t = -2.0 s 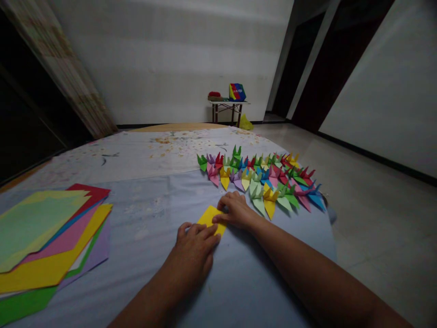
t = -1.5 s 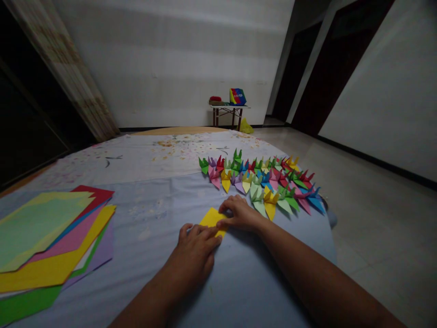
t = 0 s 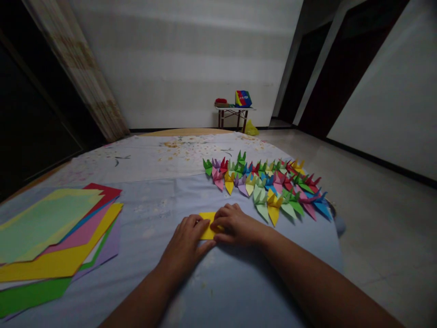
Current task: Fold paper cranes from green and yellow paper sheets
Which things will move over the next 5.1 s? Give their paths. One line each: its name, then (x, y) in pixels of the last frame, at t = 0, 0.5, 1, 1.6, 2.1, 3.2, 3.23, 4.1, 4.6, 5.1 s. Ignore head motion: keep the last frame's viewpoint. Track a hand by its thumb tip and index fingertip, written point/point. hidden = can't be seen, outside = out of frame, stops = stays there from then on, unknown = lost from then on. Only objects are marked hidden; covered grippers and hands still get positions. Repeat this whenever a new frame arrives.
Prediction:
left hand: (214, 242)/(213, 226) (200, 236)/(205, 233) (206, 223)/(207, 227) (203, 224)/(205, 219) (206, 231)/(207, 233) (214, 247)/(212, 227) (214, 247)/(212, 227) (210, 252)/(218, 235) (211, 252)/(222, 239) (211, 254)/(219, 237)
right hand: (216, 242)/(213, 233) (215, 242)/(212, 232) (214, 241)/(213, 233) (216, 239)/(210, 228) (214, 242)/(211, 231) (219, 229)/(215, 227) stops

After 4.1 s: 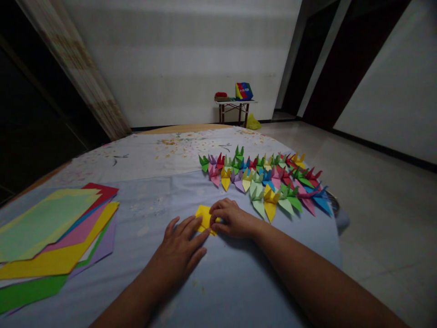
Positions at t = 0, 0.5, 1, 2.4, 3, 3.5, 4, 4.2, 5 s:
left hand: (203, 249)/(212, 232) (204, 250)/(215, 236) (203, 252)/(212, 234) (201, 247)/(211, 233) (203, 248)/(210, 224) stops

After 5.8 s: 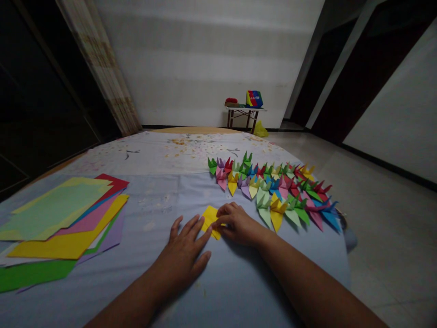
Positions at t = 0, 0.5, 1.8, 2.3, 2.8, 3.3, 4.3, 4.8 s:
left hand: (208, 252)/(215, 230) (204, 261)/(218, 238) (205, 267)/(219, 236) (206, 266)/(217, 234) (207, 249)/(215, 235) (204, 236)/(211, 222) (205, 219)/(207, 213) (205, 220)/(206, 222)
right hand: (218, 230)/(212, 228) (221, 229)/(212, 218) (211, 214)/(215, 211) (210, 220)/(215, 211) (217, 219)/(221, 212) (216, 210)/(221, 207) (212, 218)/(214, 212) (217, 220)/(216, 218)

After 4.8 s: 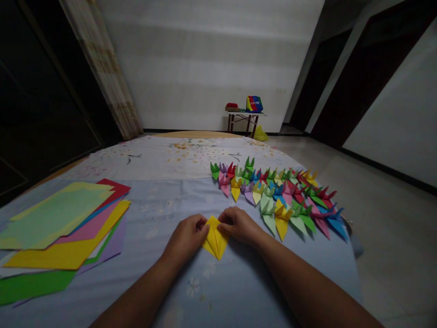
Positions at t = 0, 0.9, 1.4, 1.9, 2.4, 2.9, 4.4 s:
left hand: (209, 227)/(210, 229) (207, 228)/(209, 229) (206, 230)/(211, 229) (207, 234)/(213, 232) (209, 240)/(214, 239) (206, 245)/(218, 235) (193, 232)/(202, 227)
right hand: (221, 227)/(220, 225) (220, 227)/(219, 224) (222, 227)/(216, 228) (222, 228)/(216, 229) (224, 234)/(215, 234) (228, 232)/(222, 232) (228, 232)/(224, 235)

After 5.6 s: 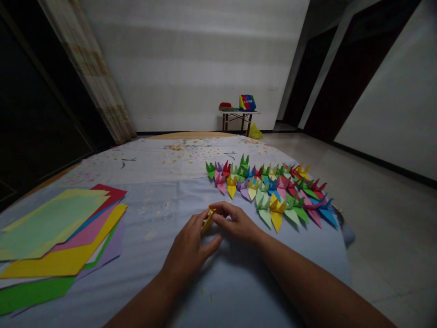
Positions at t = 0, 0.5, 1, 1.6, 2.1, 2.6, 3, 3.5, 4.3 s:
folded yellow origami paper: (208, 220) (208, 221) (213, 236) stops
left hand: (218, 236)/(213, 212) (207, 220)/(206, 209) (209, 224)/(209, 224) (203, 224)/(206, 221) (209, 232)/(213, 229) (211, 238)/(215, 229) (213, 243)/(220, 230) (211, 248)/(218, 232) (213, 252)/(221, 251)
right hand: (213, 217)/(209, 209) (219, 207)/(218, 202) (216, 225)/(213, 221) (218, 246)/(210, 229) (224, 244)/(213, 233) (228, 229)/(220, 230) (222, 229)/(220, 227) (217, 228)/(218, 226) (216, 229)/(217, 226)

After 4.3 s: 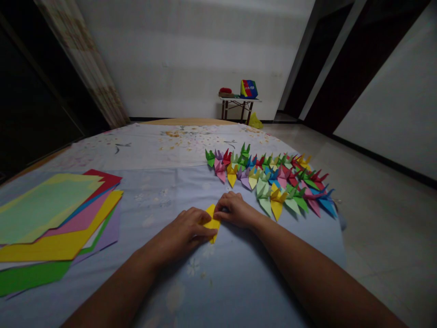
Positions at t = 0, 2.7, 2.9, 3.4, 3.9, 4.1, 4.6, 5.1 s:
left hand: (212, 239)/(221, 238) (207, 243)/(219, 245) (205, 245)/(221, 241) (208, 243)/(222, 240) unknown
right hand: (215, 217)/(216, 214) (217, 216)/(218, 213) (217, 216)/(218, 214) (215, 221)/(218, 214) (220, 213)/(218, 211) (223, 208)/(219, 207) (217, 220)/(217, 208) (220, 211)/(218, 209)

